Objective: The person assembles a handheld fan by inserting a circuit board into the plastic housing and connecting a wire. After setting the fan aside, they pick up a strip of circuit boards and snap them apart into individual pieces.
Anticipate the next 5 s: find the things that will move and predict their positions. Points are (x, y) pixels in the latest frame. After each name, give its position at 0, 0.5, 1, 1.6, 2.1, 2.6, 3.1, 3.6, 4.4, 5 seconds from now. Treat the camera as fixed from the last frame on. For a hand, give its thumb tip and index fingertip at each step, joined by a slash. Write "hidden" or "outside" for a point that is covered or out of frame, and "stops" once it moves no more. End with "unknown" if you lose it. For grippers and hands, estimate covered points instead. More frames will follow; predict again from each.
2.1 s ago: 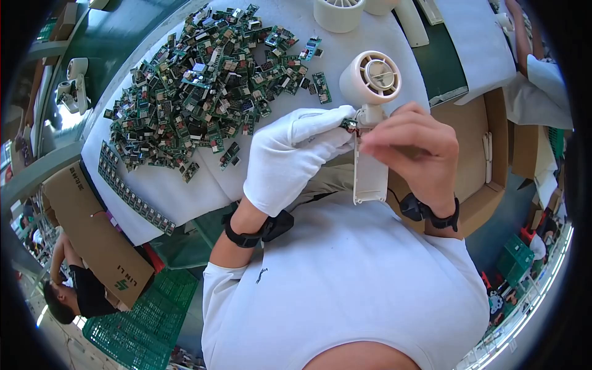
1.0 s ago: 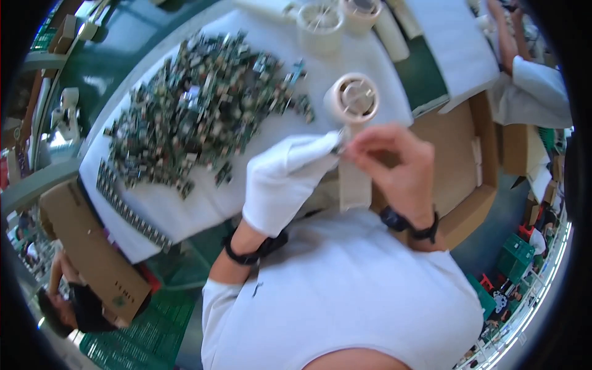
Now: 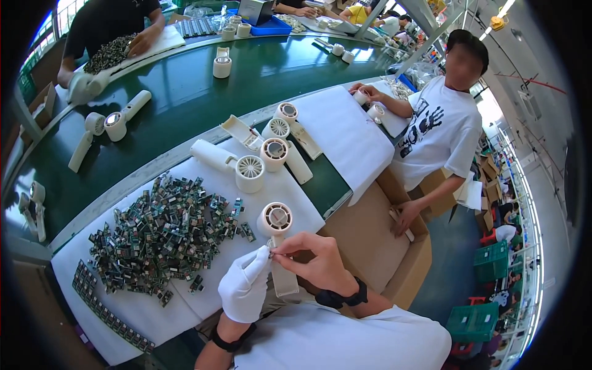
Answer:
cream handheld fan with open handle: (278, 240) (277, 237) (275, 238) (138, 121) (93, 151) stops
cream handheld fan with open handle: (222, 63) hidden hidden hidden (209, 57) (249, 159) (281, 231) (283, 233) (283, 229) (285, 234)
small green circuit board: (271, 253) (271, 247) (277, 240) hidden hidden hidden hidden hidden hidden hidden
small green circuit board: hidden hidden hidden hidden hidden hidden (214, 281) (262, 281) (258, 247) (262, 241)
left hand: (266, 265)/(268, 251) (270, 264)/(268, 246) (271, 263)/(272, 245) (213, 287)/(200, 278) (211, 284)/(203, 280) (206, 286)/(201, 284) (212, 291)/(208, 277) (249, 285)/(256, 270) (264, 256)/(253, 237) (262, 251)/(257, 231)
right hand: (279, 258)/(279, 249) (275, 254)/(279, 244) (286, 243)/(287, 228) (163, 98)/(166, 79) (193, 75)/(201, 59) (257, 154)/(243, 153) (302, 229)/(294, 230) (277, 254)/(268, 246) (275, 247)/(279, 244) (278, 243)/(280, 240)

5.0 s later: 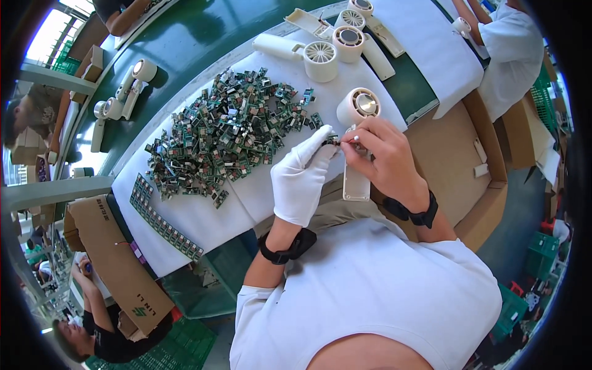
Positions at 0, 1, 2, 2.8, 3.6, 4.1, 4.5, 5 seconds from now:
cream handheld fan with open handle: (359, 137) (353, 136) (353, 138) (352, 141) (363, 135) (358, 127) (239, 8) (196, 35)
small green circuit board: (332, 141) (339, 140) (335, 138) (338, 141) (345, 144) (266, 56) (221, 18) (185, 34)
left hand: (331, 152)/(326, 129) (336, 161)/(334, 137) (339, 155)/(333, 133) (342, 160)/(337, 138) (336, 170)/(332, 148) (346, 161)/(343, 138) (337, 136)/(329, 115) (326, 147)/(327, 118)
right hand: (349, 144)/(351, 140) (345, 156)/(344, 146) (352, 139)/(343, 122) (359, 146)/(358, 139) (342, 162)/(344, 155) (377, 128)/(362, 91) outside (283, 43)/(290, 18)

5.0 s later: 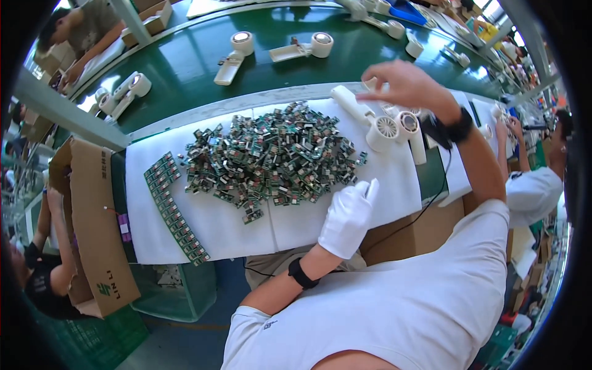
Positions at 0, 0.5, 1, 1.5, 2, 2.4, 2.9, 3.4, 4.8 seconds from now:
cream handheld fan with open handle: (368, 120) (444, 165) (396, 187) (396, 183) (391, 185) (392, 185) (394, 189) (395, 190) (391, 194)
small green circuit board: hidden (366, 207) (370, 211) (373, 215) (376, 219) (364, 187) (372, 188) (378, 194) (378, 192)
left hand: (357, 203)/(370, 180) (356, 212)/(376, 183) (346, 224)/(362, 206) (370, 214)/(380, 196) (372, 222)/(376, 203) (360, 198)/(367, 174) (367, 199)/(370, 177) (372, 203)/(378, 185) (374, 201)/(375, 183)
right hand: (362, 103)/(372, 83) (463, 189)/(455, 156) (417, 158)/(416, 171) (380, 195)/(378, 183) (381, 196)/(380, 186) (381, 191)/(380, 181) (386, 198)/(384, 192) (385, 203)/(387, 194) (387, 220)/(386, 212)

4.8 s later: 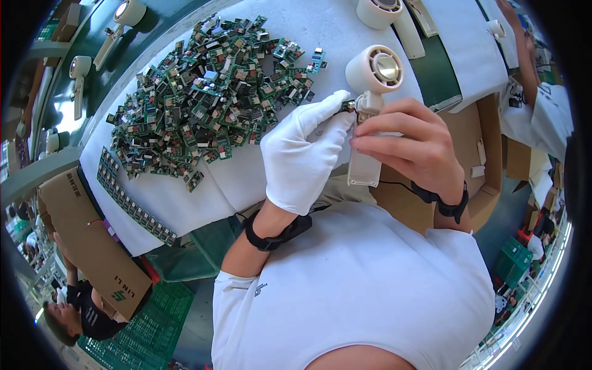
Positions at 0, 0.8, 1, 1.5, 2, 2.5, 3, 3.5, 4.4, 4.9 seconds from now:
cream handheld fan with open handle: (370, 106) (367, 107) (368, 110) (372, 114) (370, 112) (377, 106) (382, 105) (436, 44) (112, 24) (112, 24)
cream handheld fan with open handle: (375, 7) (375, 7) (375, 7) (375, 7) (375, 7) (375, 7) (375, 7) (375, 7) outside (378, 97)
left hand: (345, 120)/(341, 93) (345, 118)/(340, 92) (346, 120)/(340, 92) (343, 125)/(345, 103) (342, 121)/(343, 95) (348, 130)/(353, 95) (351, 120)/(362, 85) (323, 75)/(320, 60) (349, 121)/(351, 97) (304, 172)/(324, 143)
right hand: (370, 147)/(363, 138) (365, 116)/(358, 97) (370, 112)/(366, 89) (370, 115)/(371, 103) (365, 112)/(390, 104) (366, 119)/(401, 125) (383, 109)/(406, 104) (430, 35)/outside outside (411, 95)/(402, 72)

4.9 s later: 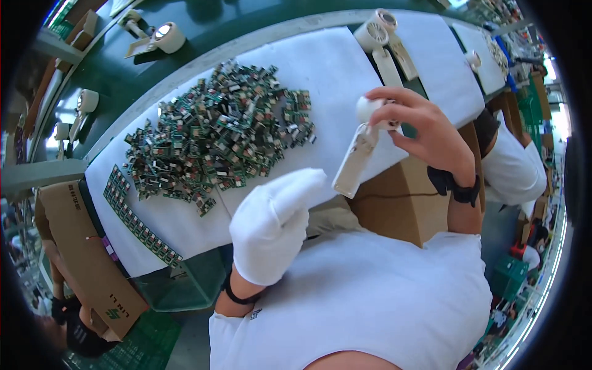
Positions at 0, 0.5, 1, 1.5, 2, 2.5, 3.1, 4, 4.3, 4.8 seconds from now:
cream handheld fan with open handle: (365, 139) (361, 133) (360, 138) (357, 145) (358, 145) (363, 158) (361, 158) stops
small green circuit board: hidden (339, 177) (325, 148) (331, 147) (319, 167) (334, 162) (342, 163) (340, 159) (344, 162) (348, 163)
left hand: (306, 202)/(324, 176) (341, 179)/(337, 155) (326, 157)/(325, 127) (335, 156)/(329, 131) (324, 181)/(325, 149) (333, 175)/(329, 149) (335, 176)/(342, 152) (334, 173)/(332, 148) (337, 173)/(339, 151) (338, 179)/(350, 156)
right hand: (392, 135)/(384, 116) (353, 161)/(345, 150) (342, 148)/(343, 138) (350, 160)/(347, 151) (349, 161)/(345, 152) (355, 166)/(354, 161) (352, 169)/(352, 164) (352, 167)/(355, 156) (351, 168)/(356, 156) (349, 171)/(353, 163)

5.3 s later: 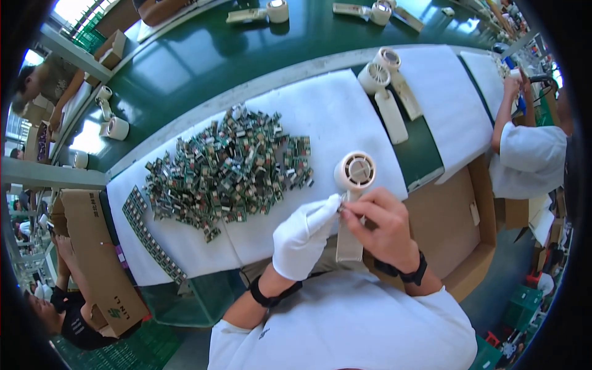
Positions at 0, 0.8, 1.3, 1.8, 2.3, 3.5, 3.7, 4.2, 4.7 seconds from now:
cream handheld fan with open handle: (352, 199) (341, 146) (191, 64) stops
cream handheld fan with open handle: (264, 13) (264, 13) (246, 14) (352, 76) (375, 176) (370, 178) (371, 188) (374, 198) (372, 199)
small green circuit board: hidden hidden hidden hidden hidden (338, 203) (337, 197) (348, 200) (352, 201)
left hand: (330, 220)/(339, 202) (325, 214)/(331, 189) (324, 203)/(325, 171) (312, 200)/(316, 170) (304, 197)/(311, 174) (343, 206)/(334, 194) (346, 203)/(335, 185) (355, 214)/(347, 176) (347, 215)/(348, 190)
right hand: (347, 213)/(348, 206) (348, 128)/(336, 93) (247, 19)/(259, 6) (373, 74)/(348, 38) (387, 189)/(372, 178) (361, 187)/(357, 179) (365, 195)/(364, 193) (369, 206)/(368, 204) (367, 206)/(366, 203)

